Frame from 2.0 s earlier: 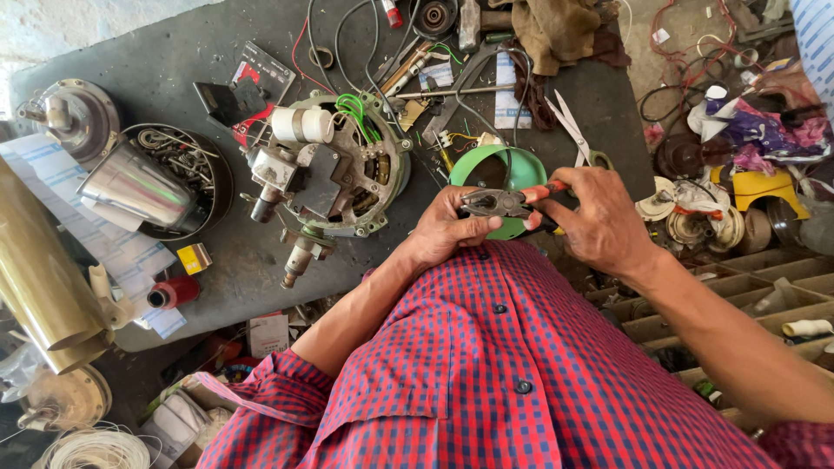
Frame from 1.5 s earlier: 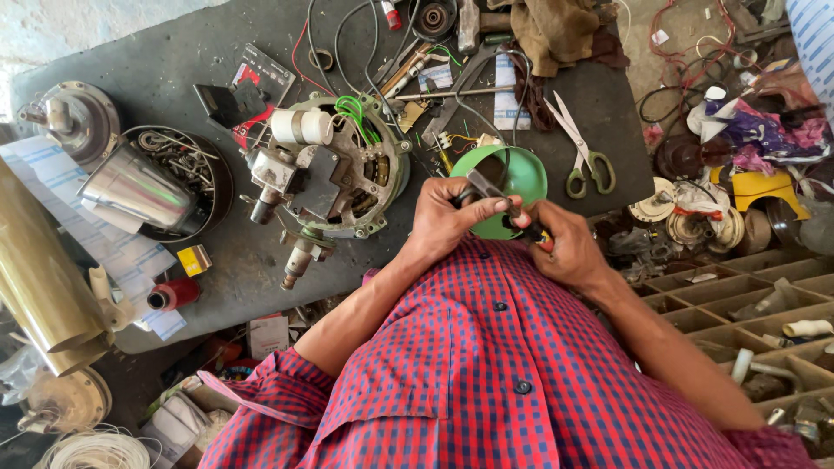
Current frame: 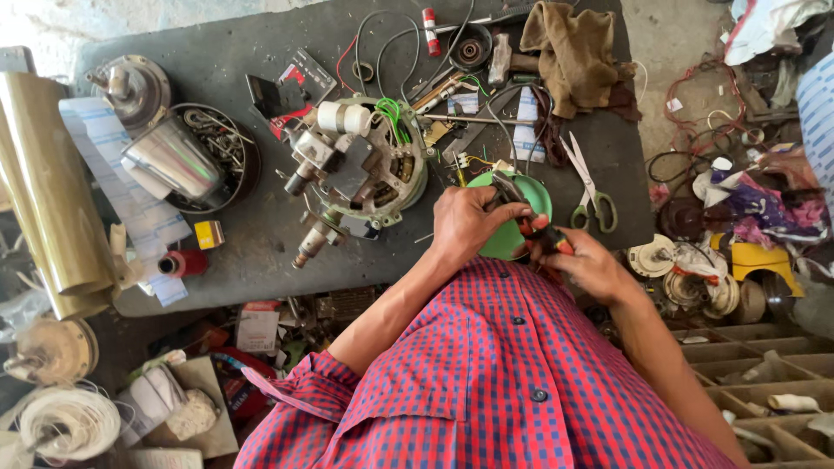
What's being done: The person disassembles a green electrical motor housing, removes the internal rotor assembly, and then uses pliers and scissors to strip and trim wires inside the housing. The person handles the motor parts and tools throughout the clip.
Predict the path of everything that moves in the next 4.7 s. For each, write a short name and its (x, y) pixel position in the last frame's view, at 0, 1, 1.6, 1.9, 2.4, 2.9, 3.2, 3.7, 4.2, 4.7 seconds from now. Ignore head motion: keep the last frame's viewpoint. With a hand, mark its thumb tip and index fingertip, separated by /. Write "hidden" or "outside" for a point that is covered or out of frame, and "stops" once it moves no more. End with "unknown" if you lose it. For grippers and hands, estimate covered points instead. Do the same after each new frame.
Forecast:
red-handled pliers: (528, 218) (621, 242) (596, 253) (594, 248) (598, 254) (592, 115) (573, 126) (565, 201) stops
grey electrical cable with coloured wire ends: (512, 167) (481, 169) (489, 182) stops
left hand: (524, 206)/(497, 215) (500, 211)/(483, 232) (488, 218)/(485, 236) (493, 219)/(492, 230) (502, 221)/(503, 227) (524, 210)/(516, 225) (511, 215)/(519, 213) (522, 224)/(527, 212) (518, 221)/(509, 213) (487, 217)/(503, 227)
right hand: (543, 256)/(528, 247) (581, 191)/(575, 188) (573, 193)/(543, 175) (578, 193)/(542, 184) (575, 183)/(541, 183) (568, 97)/(563, 66) (563, 146)/(556, 137) (537, 188)/(527, 173) (515, 202)/(507, 187) (502, 213)/(496, 197)

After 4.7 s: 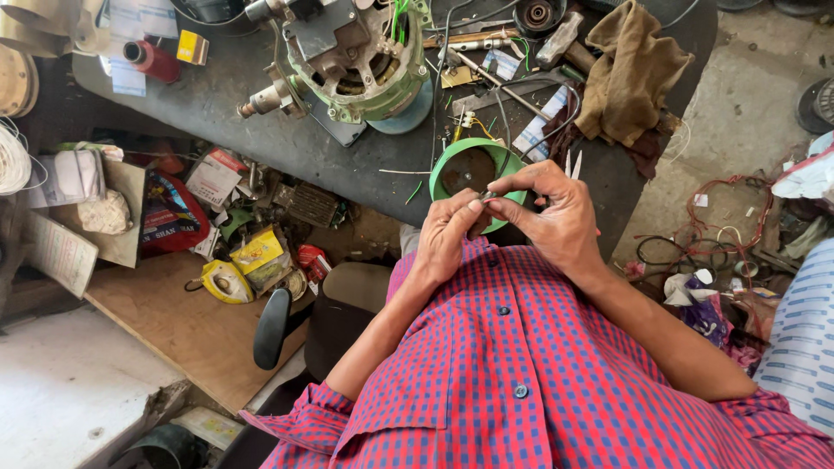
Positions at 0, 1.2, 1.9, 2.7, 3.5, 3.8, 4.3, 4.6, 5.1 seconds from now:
grey electrical cable with coloured wire ends: (503, 164) (501, 163) (502, 153) (511, 155) (503, 155) (502, 154) (504, 153) (500, 145) (491, 137)
left hand: (477, 201)/(485, 221) (467, 186)/(476, 214) (445, 187)/(452, 201) (402, 189)/(426, 203) (430, 170)/(459, 175) (444, 178)/(461, 167) (416, 169)/(431, 162) (412, 172)/(428, 166) (406, 173)/(424, 180)
right hand: (492, 205)/(497, 187) (479, 225)/(478, 215) (454, 210)/(464, 203) (438, 236)/(452, 233) (465, 226)/(480, 208) (457, 211)/(474, 204) (436, 207)/(438, 203) (436, 190)/(433, 186) (431, 189)/(421, 180)

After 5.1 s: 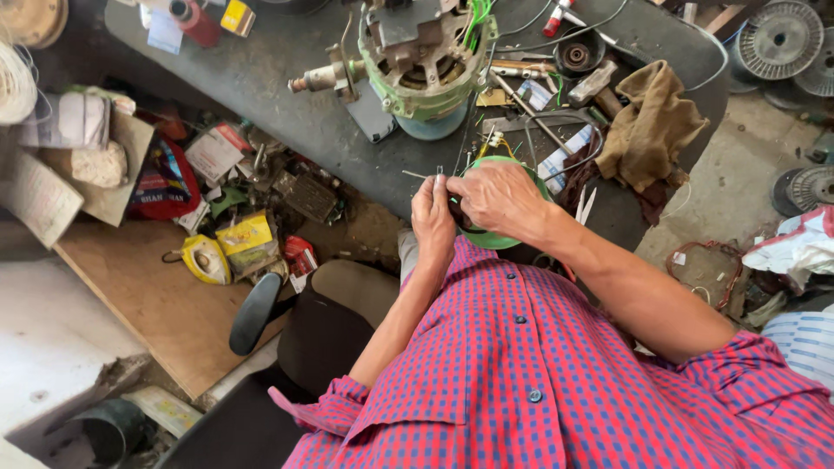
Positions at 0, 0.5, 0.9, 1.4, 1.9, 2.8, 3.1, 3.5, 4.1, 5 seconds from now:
red-handled pliers: (586, 230) (586, 230) (586, 230) (586, 230) (586, 230) (576, 225) (586, 235) (539, 207) (523, 199) (605, 194)
grey electrical cable with coloured wire ends: (533, 159) (540, 168) (545, 165) (544, 160) (543, 190) (545, 192) (543, 186) (537, 174) (531, 174) (535, 183)
left hand: (441, 177)/(456, 188) (431, 183)/(452, 188) (458, 178)/(475, 183) (485, 184)/(505, 181) (504, 198)/(502, 176) (514, 213)/(484, 160) (521, 207)/(478, 149) (521, 205)/(480, 143) (528, 206)/(501, 163) (497, 190)/(514, 195)
right hand: (465, 198)/(456, 187) (460, 216)/(458, 210) (488, 204)/(481, 201) (522, 194)/(514, 181) (578, 212)/(580, 202) (579, 256)/(584, 252) (597, 284)/(580, 259) (563, 259)/(547, 220) (553, 246)/(538, 215) (590, 228)/(589, 208)

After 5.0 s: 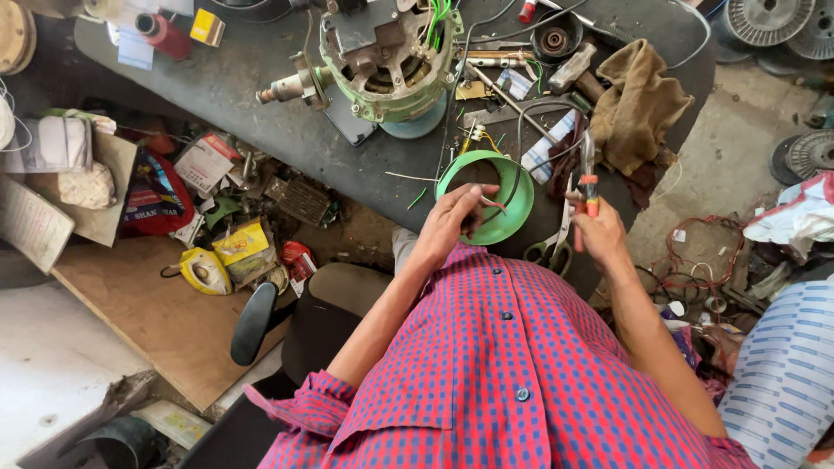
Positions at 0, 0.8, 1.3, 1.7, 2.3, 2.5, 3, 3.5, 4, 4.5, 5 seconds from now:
green-handled scissors: (564, 227) (564, 227) (564, 227) (564, 227) (564, 227) (576, 236) (578, 238) (621, 238) (574, 239) (569, 222) (552, 214)
grey electrical cable with coloured wire ends: (516, 179) (519, 171) (518, 165) (519, 155) (517, 178) (515, 178) (517, 177) (519, 172) stops
left hand: (478, 188)/(497, 192) (481, 214)/(480, 175) (478, 211)/(475, 170) (492, 209)/(498, 207) (466, 200)/(479, 212) (468, 198)/(480, 211) (472, 200)/(483, 212) (495, 215)/(497, 211) (494, 216)/(501, 206) (489, 213)/(496, 209) (487, 211)/(494, 208)
right hand: (576, 217)/(574, 196) (503, 210)/(502, 197) (498, 223)/(497, 213) (499, 205)/(503, 192) (558, 267)/(557, 231) (550, 267)/(549, 242) (550, 275)/(566, 244) (575, 280)/(594, 237) (523, 257)/(532, 210) (533, 246)/(528, 204) (538, 242)/(533, 197)

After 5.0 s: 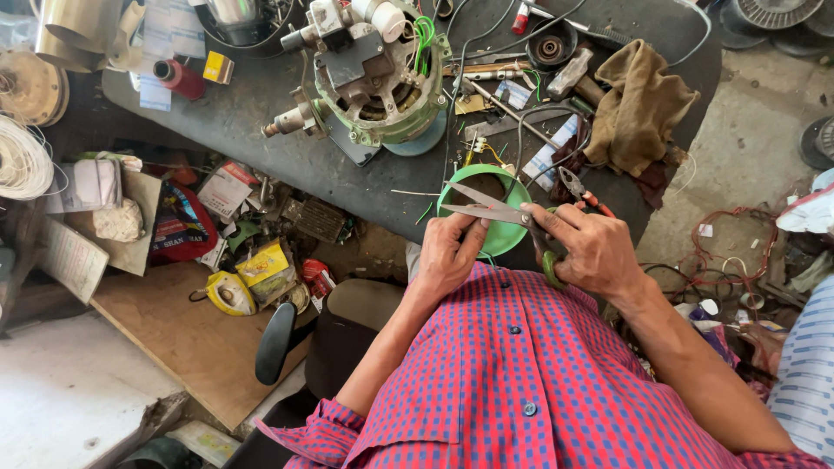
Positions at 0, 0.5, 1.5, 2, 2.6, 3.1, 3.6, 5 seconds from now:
green-handled scissors: (521, 218) (521, 219) (538, 238) (573, 196) (559, 231) hidden hidden hidden
left hand: (484, 218)/(491, 215) (483, 215)/(489, 215) (489, 222)/(500, 223) (502, 232)/(512, 234) (496, 233)/(500, 240) (499, 239)/(497, 239) (499, 237)/(496, 237) (498, 239)/(490, 240)
right hand: (540, 244)/(529, 200) (543, 240)/(528, 201) (547, 277)/(530, 230) (575, 228)/(557, 207) (555, 237)/(558, 216) (512, 236)/(515, 225) (524, 229)/(521, 217) (512, 232)/(511, 236)

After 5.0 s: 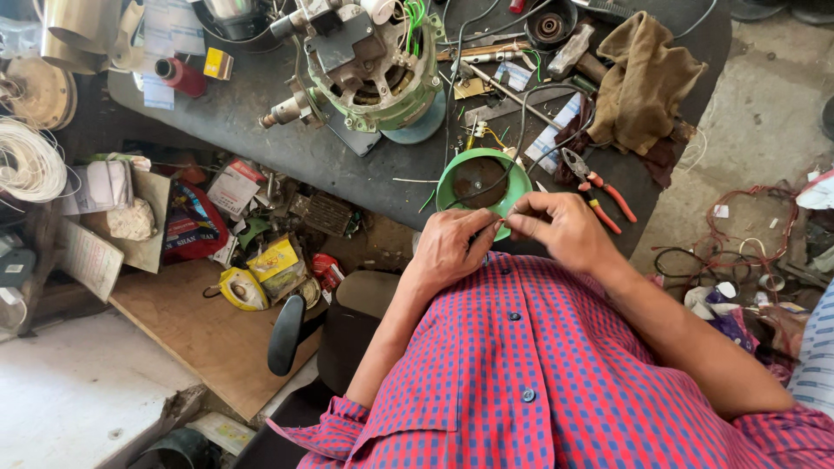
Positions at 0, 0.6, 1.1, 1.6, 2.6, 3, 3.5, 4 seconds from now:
left hand: (498, 226)/(490, 228) (496, 226)/(490, 228) (496, 225)/(490, 227) (502, 224)/(495, 228) (498, 226)/(509, 240) (494, 220)/(504, 237) (481, 204)/(496, 216) (485, 230)/(496, 178)
right hand: (513, 219)/(513, 223) (507, 216)/(516, 209) (523, 220)/(521, 207) (506, 207)/(511, 199) (510, 221)/(501, 218) (507, 205)/(497, 210) (506, 198)/(497, 191) (502, 236)/(497, 223)

